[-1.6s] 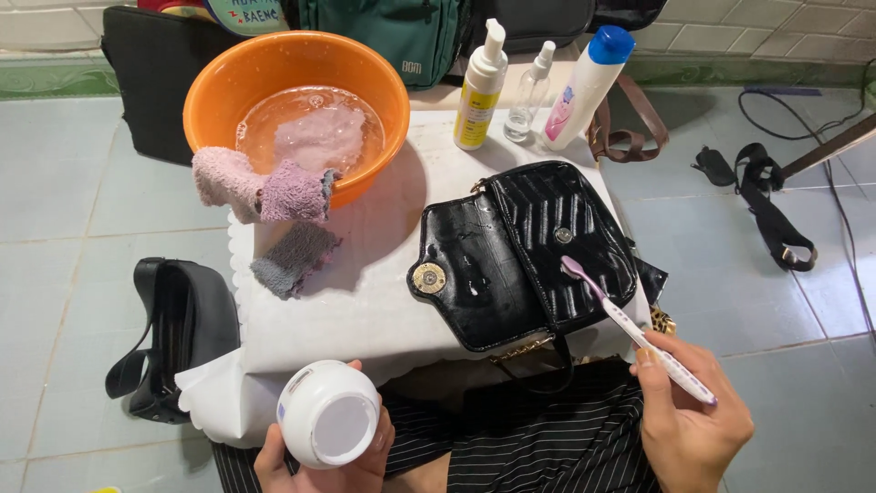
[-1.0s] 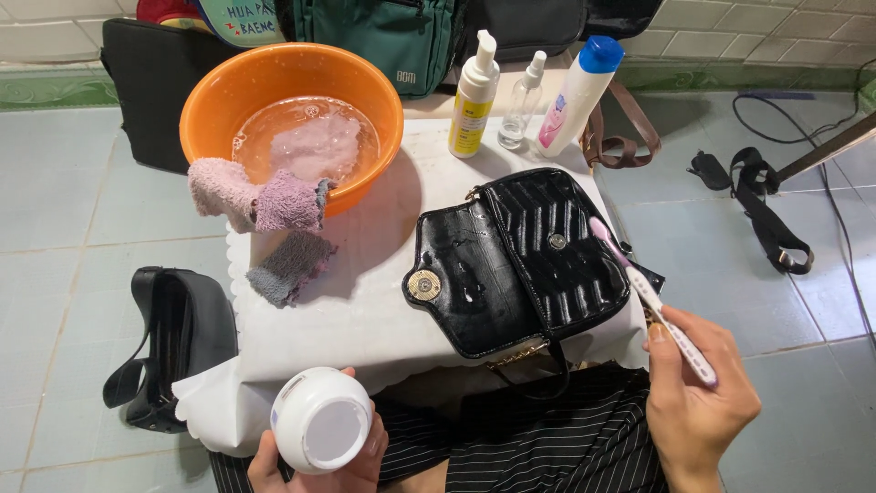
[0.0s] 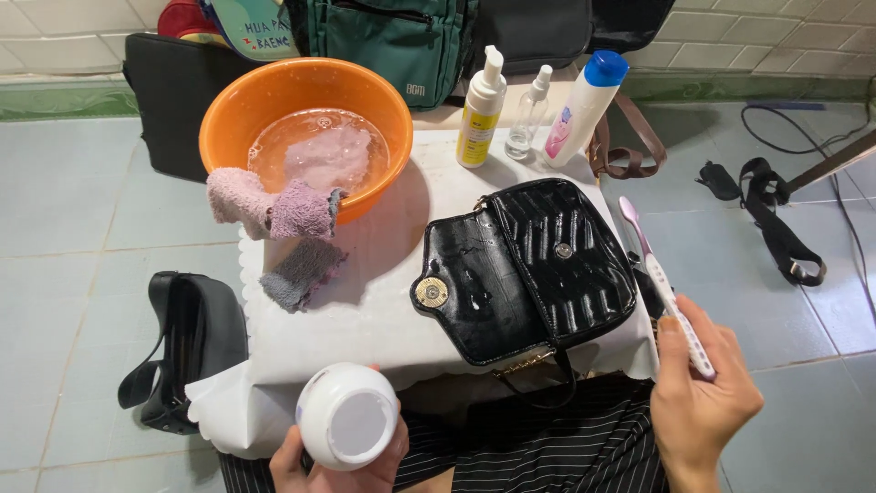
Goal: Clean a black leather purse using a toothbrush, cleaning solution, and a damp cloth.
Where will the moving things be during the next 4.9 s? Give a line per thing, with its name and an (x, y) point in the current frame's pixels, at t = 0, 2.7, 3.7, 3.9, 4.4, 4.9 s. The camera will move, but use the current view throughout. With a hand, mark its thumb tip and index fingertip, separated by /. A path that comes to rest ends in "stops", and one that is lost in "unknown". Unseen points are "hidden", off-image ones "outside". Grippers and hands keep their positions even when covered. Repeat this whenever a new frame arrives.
pink and white toothbrush: (664, 285) (517, 384) (477, 316) (468, 315) (458, 302) (525, 386)
small white jar: (348, 415) (427, 130) stops
left hand: (302, 431)/(340, 369) (516, 376)/(527, 365) (438, 331)/(418, 299) stops
right hand: (666, 326)/(681, 301) (530, 407)/(528, 371) (502, 351)/(499, 322) (496, 338)/(493, 311) (484, 326)/(482, 300) (554, 420)/(546, 389)

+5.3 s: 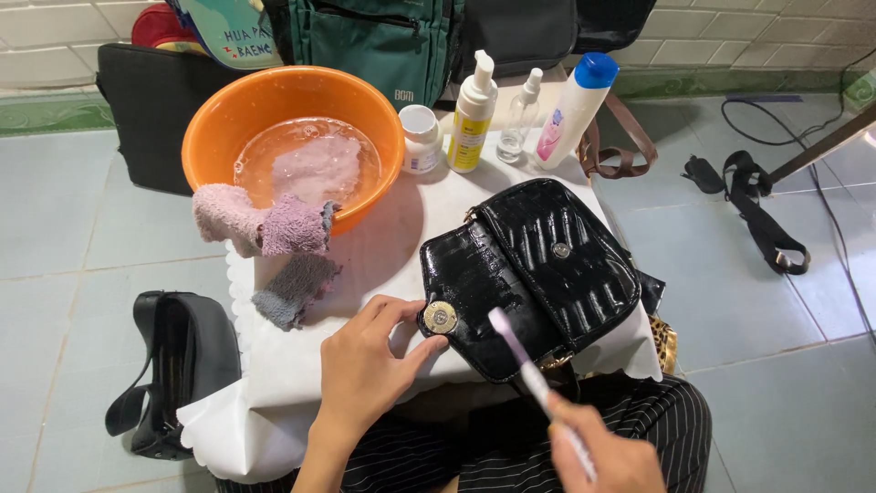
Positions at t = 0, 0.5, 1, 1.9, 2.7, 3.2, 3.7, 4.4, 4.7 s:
pink and white toothbrush: (541, 389) (514, 379) (528, 413) (548, 429) (533, 387) (513, 321) (506, 282) (523, 312) (562, 366)
right hand: (561, 431)/(557, 402) (535, 422)/(530, 393) (556, 445)/(551, 418) (573, 468)/(575, 447) (549, 433)/(545, 400) (521, 365)/(521, 337) (509, 322)/(509, 301) (534, 357)/(532, 333) (579, 413)/(574, 385)

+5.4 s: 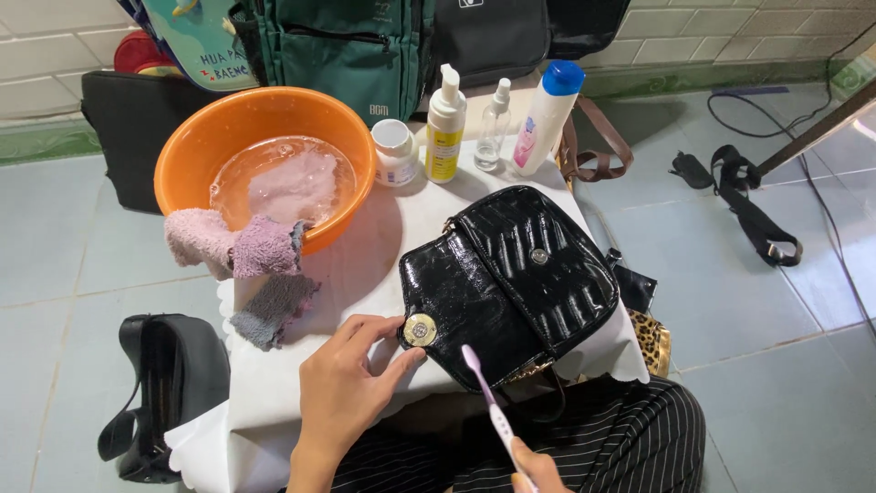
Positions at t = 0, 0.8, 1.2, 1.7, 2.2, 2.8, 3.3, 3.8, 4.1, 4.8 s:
pink and white toothbrush: (500, 419) (498, 388) (518, 413) (535, 419) (503, 355) (459, 308) (617, 286) (623, 234) (553, 352) (602, 318)
black quilted leather purse: (509, 285) (502, 276) (501, 276) (500, 277) (501, 278) (504, 272) (500, 283) (498, 281) (435, 311) (471, 301)
left hand: (417, 353)/(400, 327) (414, 347)/(398, 319) (415, 345)/(398, 320) (412, 346)/(395, 320) (414, 347)/(398, 321) (414, 346)/(397, 318) (414, 349)/(396, 323) (538, 435)/(503, 383) (415, 418)/(362, 378) (452, 383)/(389, 314)
right hand: (531, 435)/(519, 441) (516, 445)/(507, 424) (539, 449)/(536, 443) (545, 461)/(541, 458) (516, 408)/(508, 377) (476, 348)/(474, 321) (631, 327)/(625, 300) (619, 274)/(599, 267) (568, 393)/(545, 384) (626, 356)/(616, 325)

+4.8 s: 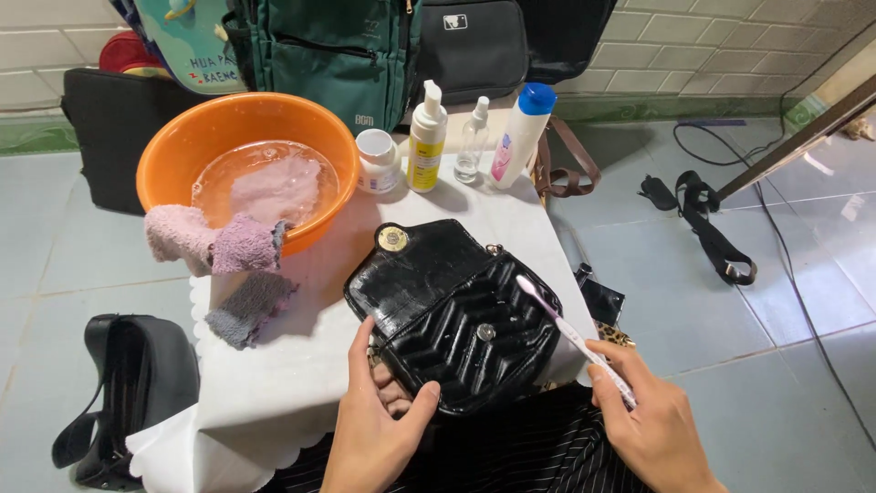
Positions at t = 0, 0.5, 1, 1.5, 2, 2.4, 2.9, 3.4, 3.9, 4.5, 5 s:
pink and white toothbrush: (575, 338) (546, 337) (509, 363) (491, 429) (457, 414) (526, 382) (563, 412) (574, 379) (585, 357) (559, 324) (537, 325)
left hand: (428, 394)/(371, 323) (423, 396)/(404, 330) (424, 403)/(394, 338) (422, 397)/(390, 343) (425, 395)/(389, 341) (422, 394)/(390, 342) (422, 394)/(389, 345) stops
right hand: (596, 376)/(588, 345) (565, 378)/(556, 358) (541, 393)/(531, 373) (525, 448)/(518, 429) (492, 440)/(487, 427) (536, 442)/(528, 417) (572, 467)/(566, 444) (588, 437)/(581, 404) (592, 399)/(591, 378) (566, 371)/(563, 358) (559, 363)/(549, 345)

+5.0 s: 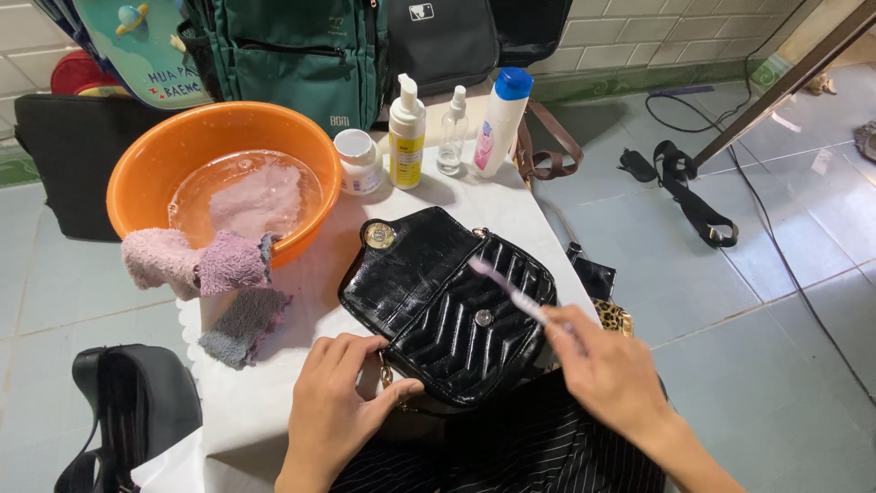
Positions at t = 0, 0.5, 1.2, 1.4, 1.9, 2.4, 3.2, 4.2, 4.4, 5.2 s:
pink and white toothbrush: (528, 304) (467, 374) (495, 339) (466, 391) (490, 355) (508, 325) (511, 348) (508, 413) (513, 370) (538, 279)
right hand: (553, 338)/(543, 323) (508, 401)/(497, 382) (517, 387)/(502, 369) (505, 418)/(490, 399) (517, 393)/(508, 372) (521, 381)/(509, 362) (536, 397)/(520, 375) (555, 429)/(537, 419) (543, 412)/(529, 392) (555, 319)/(548, 305)

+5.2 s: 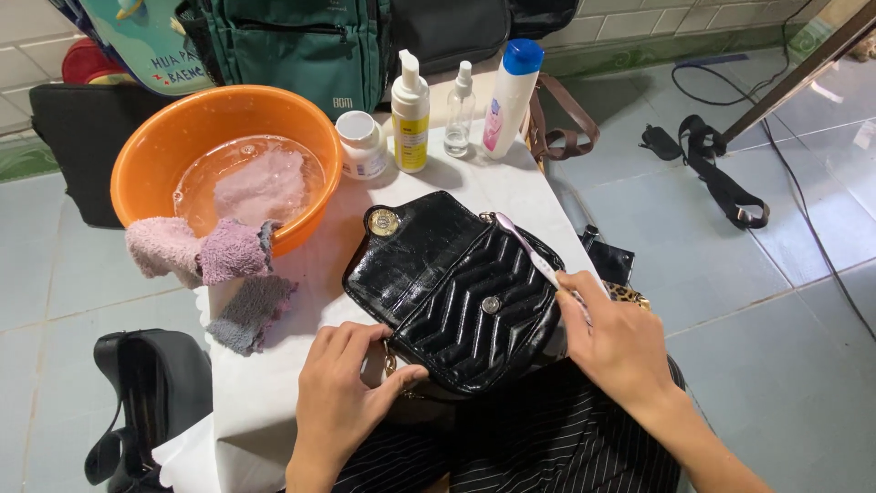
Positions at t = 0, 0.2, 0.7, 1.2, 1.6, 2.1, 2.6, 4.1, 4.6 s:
pink and white toothbrush: (545, 268) (514, 311) (525, 330) (543, 312) (496, 378) (516, 325) (508, 328) (522, 421) (585, 363)
right hand: (562, 310)/(555, 296) (550, 342)/(538, 325) (568, 352)/(552, 338) (573, 347)/(565, 326) (540, 398)/(521, 379) (540, 369)/(529, 348) (530, 383)/(513, 366) (570, 437)/(553, 421) (620, 409)/(608, 380)

